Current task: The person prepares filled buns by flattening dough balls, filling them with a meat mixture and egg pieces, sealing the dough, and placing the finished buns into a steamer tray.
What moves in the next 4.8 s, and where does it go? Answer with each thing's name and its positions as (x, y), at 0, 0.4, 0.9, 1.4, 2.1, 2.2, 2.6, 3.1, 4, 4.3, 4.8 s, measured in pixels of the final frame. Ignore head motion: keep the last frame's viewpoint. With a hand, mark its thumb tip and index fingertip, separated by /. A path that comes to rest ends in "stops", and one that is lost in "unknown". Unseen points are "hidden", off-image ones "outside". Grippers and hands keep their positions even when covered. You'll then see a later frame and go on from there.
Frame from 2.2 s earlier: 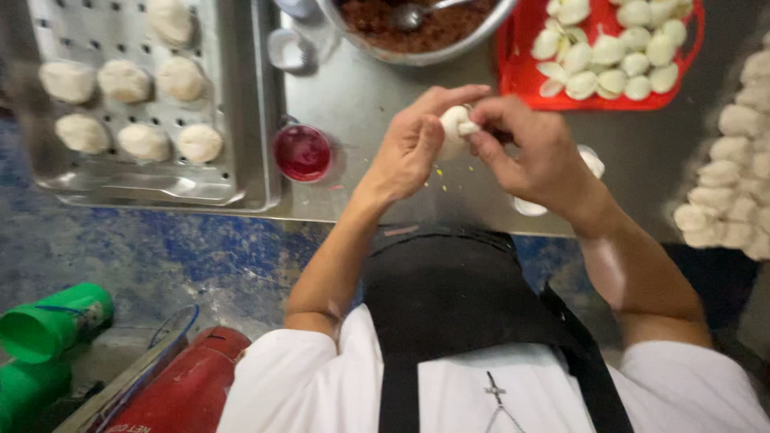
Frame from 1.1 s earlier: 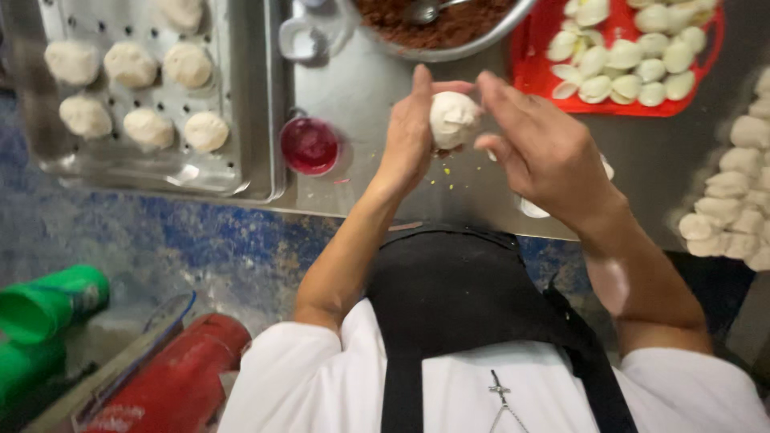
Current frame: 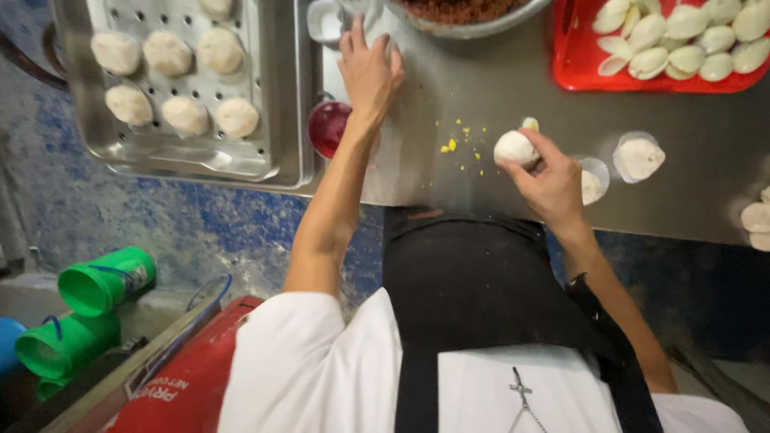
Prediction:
filled white bun: (515, 150) (513, 146) (482, 80) (558, 115) (644, 200) (651, 206) (645, 201) (631, 201) (257, 89) (106, 44) (144, 2)
filled bun on paper liner: (638, 158) (638, 158) (638, 158) (638, 158) (638, 158) (638, 158) (642, 168) (636, 156) outside (112, 15) (129, 1)
filled bun on paper liner: (588, 184) (588, 184) (588, 184) (588, 184) (572, 183) (579, 190) (577, 189) (570, 183) (130, 64) (123, 92) (123, 92)
white paper liner: hidden (405, 57) (446, 88) (541, 141) hidden hidden hidden (631, 208) (254, 93) (104, 47) (121, 42)
left hand: (396, 49)/(389, 40) (403, 46)/(408, 53) (376, 89)/(404, 80) (496, 153)/(537, 133) (569, 228)/(573, 206) (577, 228)/(584, 210) (581, 218)/(575, 206) (580, 191)/(565, 192) (153, 58)/(167, 74) (140, 74)/(137, 64) outside
right hand: (504, 163)/(523, 133) (503, 160)/(516, 127) (465, 106)/(488, 44) (533, 137)/(566, 96) (608, 194)/(655, 172) (626, 187)/(659, 169) (624, 189)/(647, 169) (617, 155)/(643, 133) (89, 11)/outside (150, 48)/outside (181, 28)/outside

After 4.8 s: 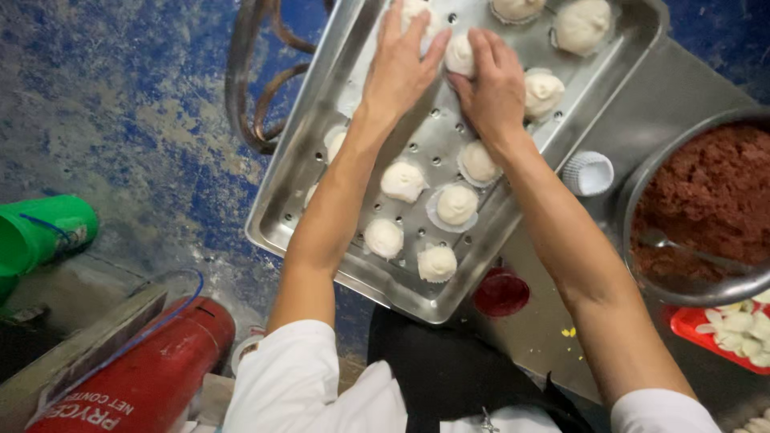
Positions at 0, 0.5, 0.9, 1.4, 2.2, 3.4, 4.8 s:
filled white bun: (461, 54) (526, 119) (583, 175) hidden hidden hidden hidden
filled bun on paper liner: (413, 17) outside outside hidden hidden hidden hidden
white paper liner: (465, 115) (525, 148) (579, 179) hidden hidden hidden hidden
pair of dough balls: hidden hidden hidden hidden outside outside (663, 396)
pair of dough balls: hidden hidden hidden hidden hidden outside (683, 402)
left hand: (445, 39)/(427, 17) (448, 49)/outside (546, 255)/(546, 208) (565, 392)/(563, 361) outside/(670, 420) outside outside
right hand: (452, 79)/(475, 34) (467, 140)/(508, 103) (621, 338)/(631, 329) (715, 407)/(718, 398) outside outside outside

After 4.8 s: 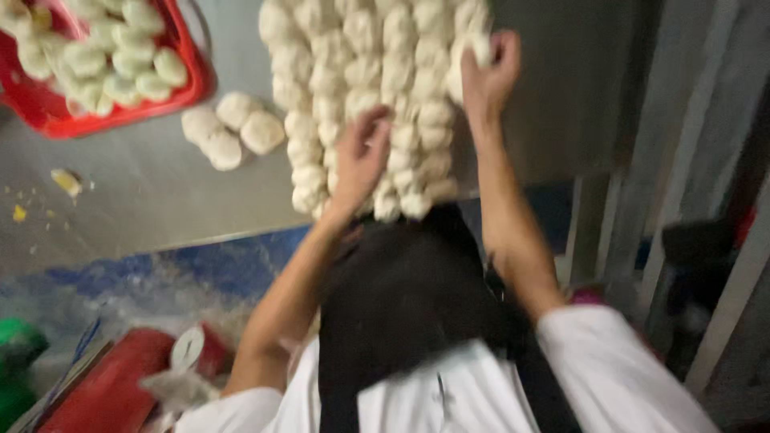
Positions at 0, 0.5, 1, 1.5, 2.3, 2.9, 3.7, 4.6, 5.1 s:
pair of dough balls: (469, 63) (423, 147) (261, 197) (226, 145) (221, 166) stops
pair of dough balls: hidden (494, 9) (361, 81) (249, 135) (290, 170) stops
pair of dough balls: hidden hidden hidden hidden (421, 164) (347, 195) (173, 112) (193, 143) (193, 143)
pair of dough balls: hidden hidden hidden hidden hidden (427, 115) (450, 150) (225, 146) (229, 186)
pair of dough balls: hidden hidden hidden hidden hidden hidden hidden (476, 33) (457, 138)
left hand: (392, 124)/(388, 104) (398, 116)/(417, 105) (248, 181)/(264, 174) (242, 155)/(220, 123) (273, 155)/(239, 121) (331, 163)/(359, 154) (193, 103)/(174, 82) (252, 150)/(228, 126) (413, 106)/(435, 91)
right hand: (468, 51)/(487, 51) outside (387, 60)/(398, 37) (265, 122)/(276, 104) (419, 143)/(430, 141) (452, 108)/(472, 89) (462, 143)/(501, 122) (489, 18)/(517, 9) (454, 134)/(465, 126)

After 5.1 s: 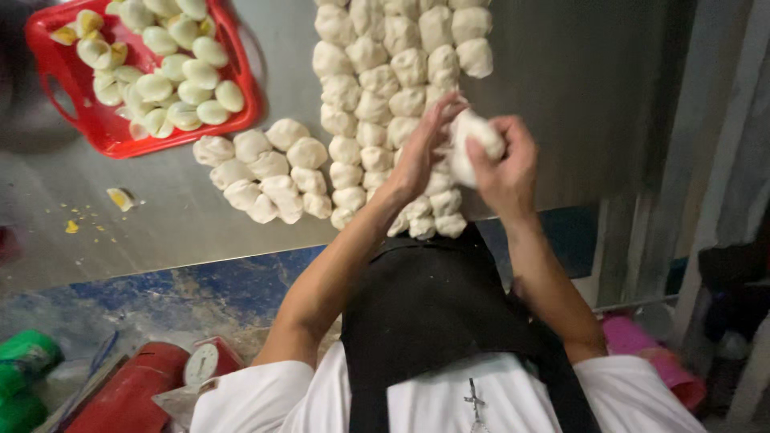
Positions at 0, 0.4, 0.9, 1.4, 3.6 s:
pair of dough balls: (473, 144) (416, 143) (284, 205) (241, 208) (219, 205)
pair of dough balls: (473, 42) outside (434, 82) (206, 122) (185, 165)
left hand: (431, 113)/(453, 100) (387, 128)/(411, 115) (266, 197)/(278, 182) (228, 202)/(231, 188) (342, 205)/(355, 186)
right hand: (471, 142)/(482, 135) outside/(513, 8) (451, 55)/(452, 46) (198, 130)/(195, 94) unknown

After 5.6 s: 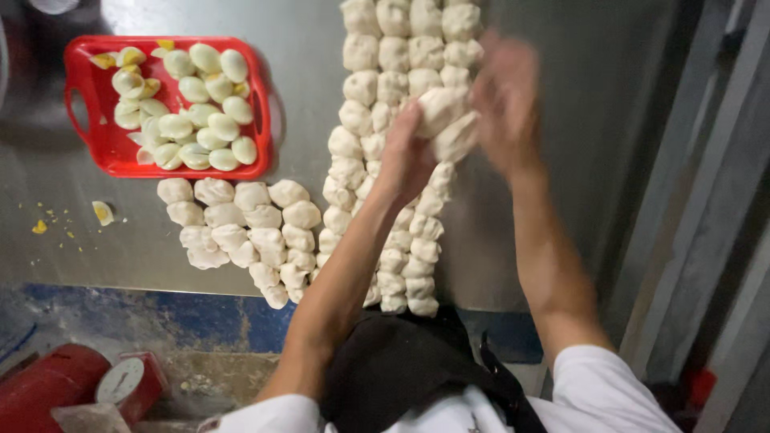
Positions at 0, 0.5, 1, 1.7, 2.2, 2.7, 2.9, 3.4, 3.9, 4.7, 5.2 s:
pair of dough balls: (445, 120) (320, 267) (134, 186) (180, 183) (180, 183) (180, 183) (180, 183) (180, 183) hidden hidden hidden
pair of dough balls: hidden hidden hidden (170, 207) (191, 230) (205, 236) stops
pair of dough balls: hidden hidden hidden hidden hidden (561, 64) (496, 88) (339, 279) (208, 286) (154, 261) (192, 253)
left hand: (405, 106)/(441, 100) (285, 243)/(319, 236) (141, 187)/(137, 177) (168, 212)/(162, 197) (235, 235)/(192, 211) (453, 133)/(449, 110) (453, 86)/(477, 66) (310, 248)/(348, 243) (200, 272)/(221, 257) (165, 257)/(164, 234) (204, 246)/(180, 225)

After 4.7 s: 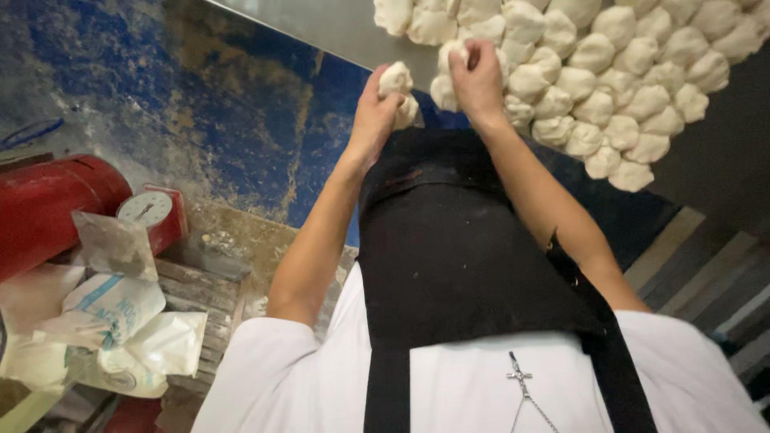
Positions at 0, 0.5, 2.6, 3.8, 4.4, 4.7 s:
pair of dough balls: (398, 94) (441, 98) (439, 83) (439, 83) hidden hidden
pair of dough balls: (449, 75) hidden (472, 92) (472, 92) hidden hidden
pair of dough balls: hidden hidden (702, 230) (678, 222) (470, 112) (435, 55)
left hand: (400, 94)/(391, 66) (441, 95)/(421, 59) outside outside (452, 82)/(471, 73) (444, 72)/(421, 30)
right hand: (451, 52)/(464, 49) (523, 112)/(540, 85) (722, 233)/(750, 222) (705, 224)/(711, 211) (490, 127)/(489, 86) (576, 111)/(601, 72)

